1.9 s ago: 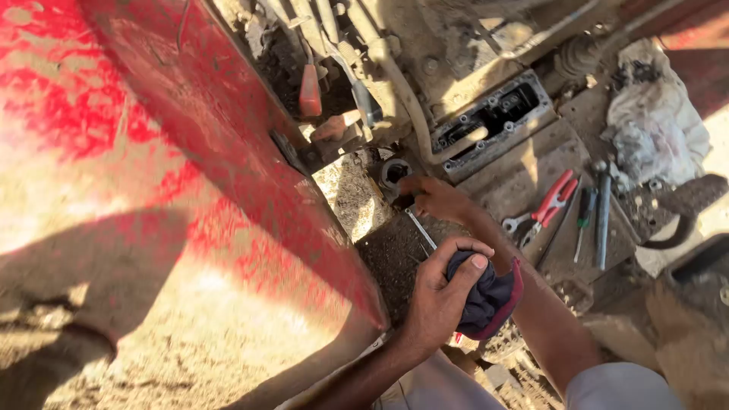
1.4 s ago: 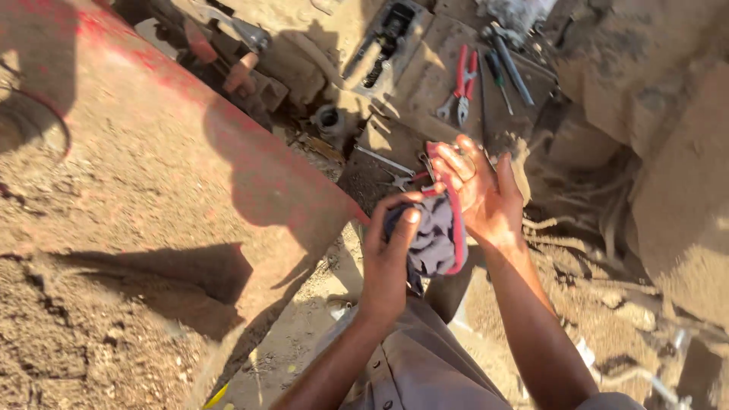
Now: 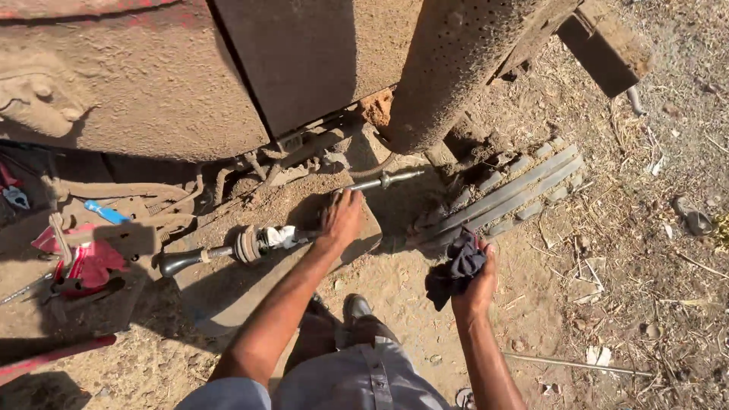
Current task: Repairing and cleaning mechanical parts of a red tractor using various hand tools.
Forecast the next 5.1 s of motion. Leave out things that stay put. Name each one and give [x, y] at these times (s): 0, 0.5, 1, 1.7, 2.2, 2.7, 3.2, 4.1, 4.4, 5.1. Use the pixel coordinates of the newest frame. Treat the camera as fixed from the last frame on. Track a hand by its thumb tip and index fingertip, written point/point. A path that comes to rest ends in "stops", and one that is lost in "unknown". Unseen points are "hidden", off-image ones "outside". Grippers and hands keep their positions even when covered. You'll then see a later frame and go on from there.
dark cloth with red trim: [456, 269] [451, 257] [433, 270] [394, 259] [284, 227] [237, 262] [232, 288] [215, 240] [256, 221] [288, 197]
gear shift lever with black knob: [327, 216] [319, 215] [324, 232] [292, 246] [246, 281] [204, 309] [190, 322] [187, 343] [197, 351] [209, 347]
left hand: [354, 209]/[355, 191] [335, 202]/[333, 190] [342, 222]/[339, 214] [310, 245]/[309, 238] [248, 282]/[244, 289] [197, 308]/[198, 312] [181, 322]/[187, 331] [177, 349]/[175, 355] [187, 360]/[182, 360] [199, 353]/[190, 339]
right hand: [494, 249]/[477, 239] [479, 241]/[470, 236] [459, 243]/[440, 241] [408, 245]/[400, 235] [277, 236]/[286, 222] [243, 245]/[250, 242] [239, 250]/[241, 251] [203, 222]/[213, 227] [246, 211]/[244, 202] [281, 178]/[287, 181]

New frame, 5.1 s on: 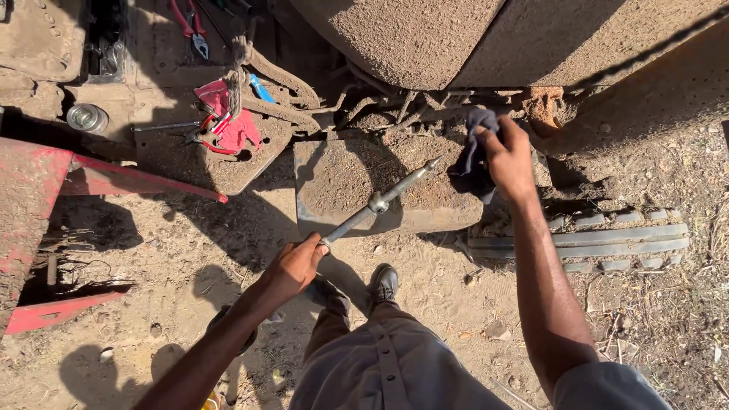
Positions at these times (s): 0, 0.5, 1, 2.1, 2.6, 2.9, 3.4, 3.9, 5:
dark cloth with red trim: [476, 150] [439, 188] [418, 198] [245, 237] [230, 244] [247, 264] [269, 226] [222, 143] [241, 202]
gear shift lever with black knob: [317, 248] [319, 253] [316, 249] [184, 185] [160, 190] [164, 192] [186, 220] [184, 237] [184, 265]
left hand: [324, 248]/[315, 233] [325, 256]/[319, 259] [326, 252]/[319, 241] [150, 181]/[180, 172] [131, 173]/[165, 164] [140, 174]/[171, 180] [174, 209]/[203, 205] [187, 230]/[205, 230] [176, 264]/[198, 268]
right hand: [482, 130]/[481, 136] [442, 162]/[430, 152] [424, 169]/[423, 164] [232, 244]/[229, 232] [226, 243]/[225, 236] [223, 250]/[220, 243] [266, 213]/[262, 204] [217, 168]/[215, 144] [245, 151]/[231, 159]

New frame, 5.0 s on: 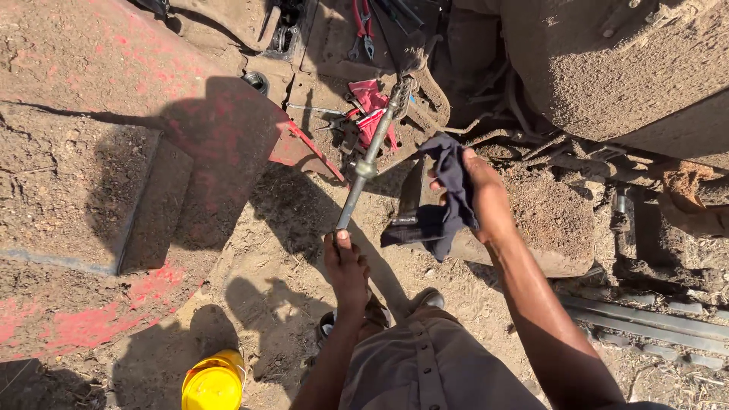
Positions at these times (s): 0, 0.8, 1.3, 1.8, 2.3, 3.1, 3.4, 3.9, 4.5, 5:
dark cloth with red trim: [442, 196] [419, 214] [413, 171] [464, 181] [440, 186] [450, 145] [435, 179] [426, 158] [431, 162] [434, 198]
gear shift lever with black knob: [341, 237] [367, 236] [397, 237] [387, 234] [386, 236] [377, 241] [366, 245] [392, 221] [392, 225] [393, 218]
left hand: [338, 234]/[348, 243] [366, 233]/[377, 241] [390, 232]/[403, 244] [386, 226]/[398, 240] [387, 233]/[395, 244] [383, 241]/[386, 243] [367, 241]/[376, 248] [391, 220]/[403, 230] [391, 218]/[404, 231] [393, 211]/[407, 221]
right hand: [470, 152]/[444, 155] [409, 179]/[416, 184] [439, 151]/[421, 164] [491, 163]/[469, 154] [446, 183]/[459, 146] [486, 86]/[478, 102] [473, 133]/[436, 131] [450, 103]/[475, 82] [466, 107]/[435, 120] [466, 167]/[442, 154]

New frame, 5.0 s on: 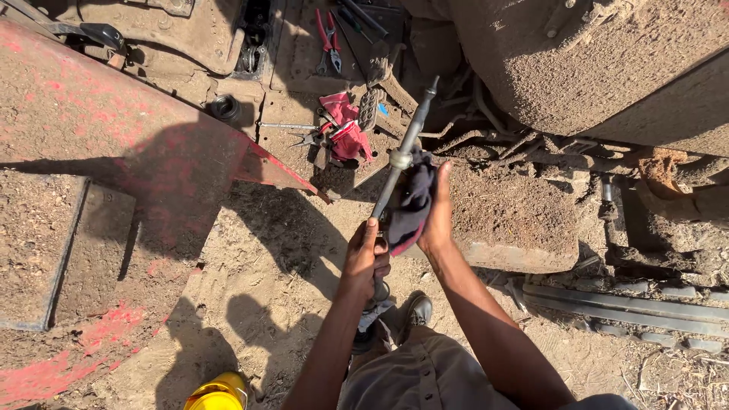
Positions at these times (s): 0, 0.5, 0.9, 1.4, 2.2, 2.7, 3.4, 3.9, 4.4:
dark cloth with red trim: [410, 205] [421, 207] [420, 191] [449, 195] [420, 178] [475, 174] [469, 147] [435, 156] [460, 144]
gear shift lever with black knob: [372, 228] [386, 222] [385, 226] [397, 236] [384, 214] [367, 212] [386, 207] [387, 205] [370, 207]
left hand: [371, 221]/[387, 230] [380, 216]/[391, 222] [381, 225]/[391, 218] [397, 230]/[412, 244] [378, 209]/[394, 222] [361, 206]/[379, 218] [379, 201]/[398, 217] [381, 205]/[399, 215] [364, 206]/[384, 214]
right hand: [437, 171]/[413, 160] [458, 166]/[431, 165] [444, 153]/[431, 149] [465, 130]/[446, 166] [442, 147]/[434, 147] [483, 148]/[475, 143] [470, 144]/[459, 132] [437, 143]/[443, 126] [446, 142]/[447, 150]

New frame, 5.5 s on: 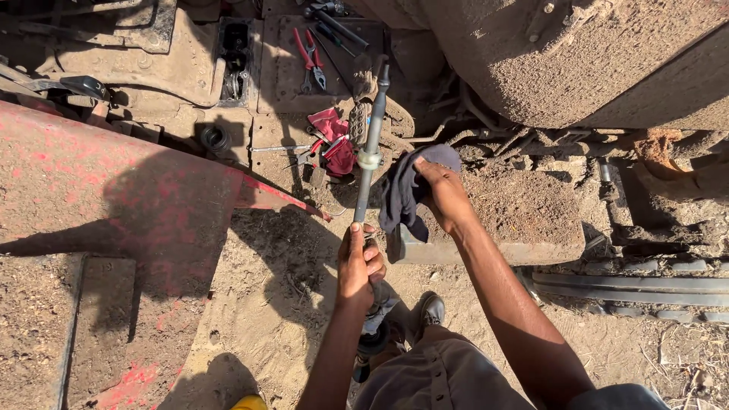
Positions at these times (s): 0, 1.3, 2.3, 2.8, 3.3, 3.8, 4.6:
dark cloth with red trim: [410, 188] [398, 171] [452, 159] [439, 199] stops
gear shift lever with black knob: [358, 230] [376, 238] [337, 247] [326, 208] [331, 195] [308, 211] [405, 296]
steel ball-peen hammer: [342, 30] [342, 30] [342, 30] [342, 30] [333, 23] [350, 24] [626, 320]
left hand: [351, 227]/[370, 233] [372, 235]/[388, 249] [335, 246]/[350, 257] [321, 210]/[337, 216] [325, 203]/[342, 207] [304, 212]/[324, 214] [427, 289]/[419, 285]
right hand: [422, 163]/[411, 176] [429, 149]/[421, 151] [453, 127]/[453, 118] [348, 62]/[346, 48] [348, 42]/[356, 35] [361, 86]/[365, 88] [614, 357]/[627, 296]

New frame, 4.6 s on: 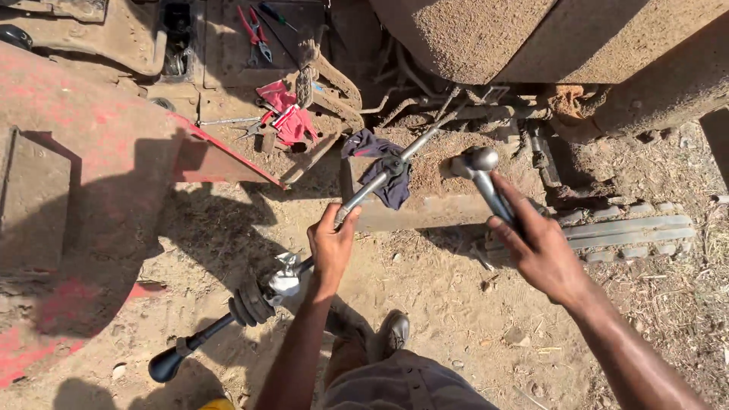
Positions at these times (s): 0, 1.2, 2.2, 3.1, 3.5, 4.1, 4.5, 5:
gear shift lever with black knob: [338, 221] [348, 245] [329, 241] [343, 249] [338, 230] [326, 243] [328, 250] [331, 249]
steel ball-peen hammer: [493, 196] [439, 207] [483, 197] [438, 200] [431, 190] [462, 192] [433, 179] [450, 147]
left hand: [357, 213]/[351, 212] [366, 238]/[355, 242] [338, 240]/[340, 243] [361, 232]/[351, 237] [354, 234]/[346, 238] [328, 238]/[337, 246] [342, 239]/[341, 249] [347, 236]/[338, 241]
right hand: [488, 226]/[496, 183] [445, 212]/[441, 174] [480, 193]/[476, 151] [435, 208]/[418, 176] [436, 212]/[418, 179] [457, 187]/[447, 155] [427, 185]/[416, 145] [442, 155]/[435, 112]

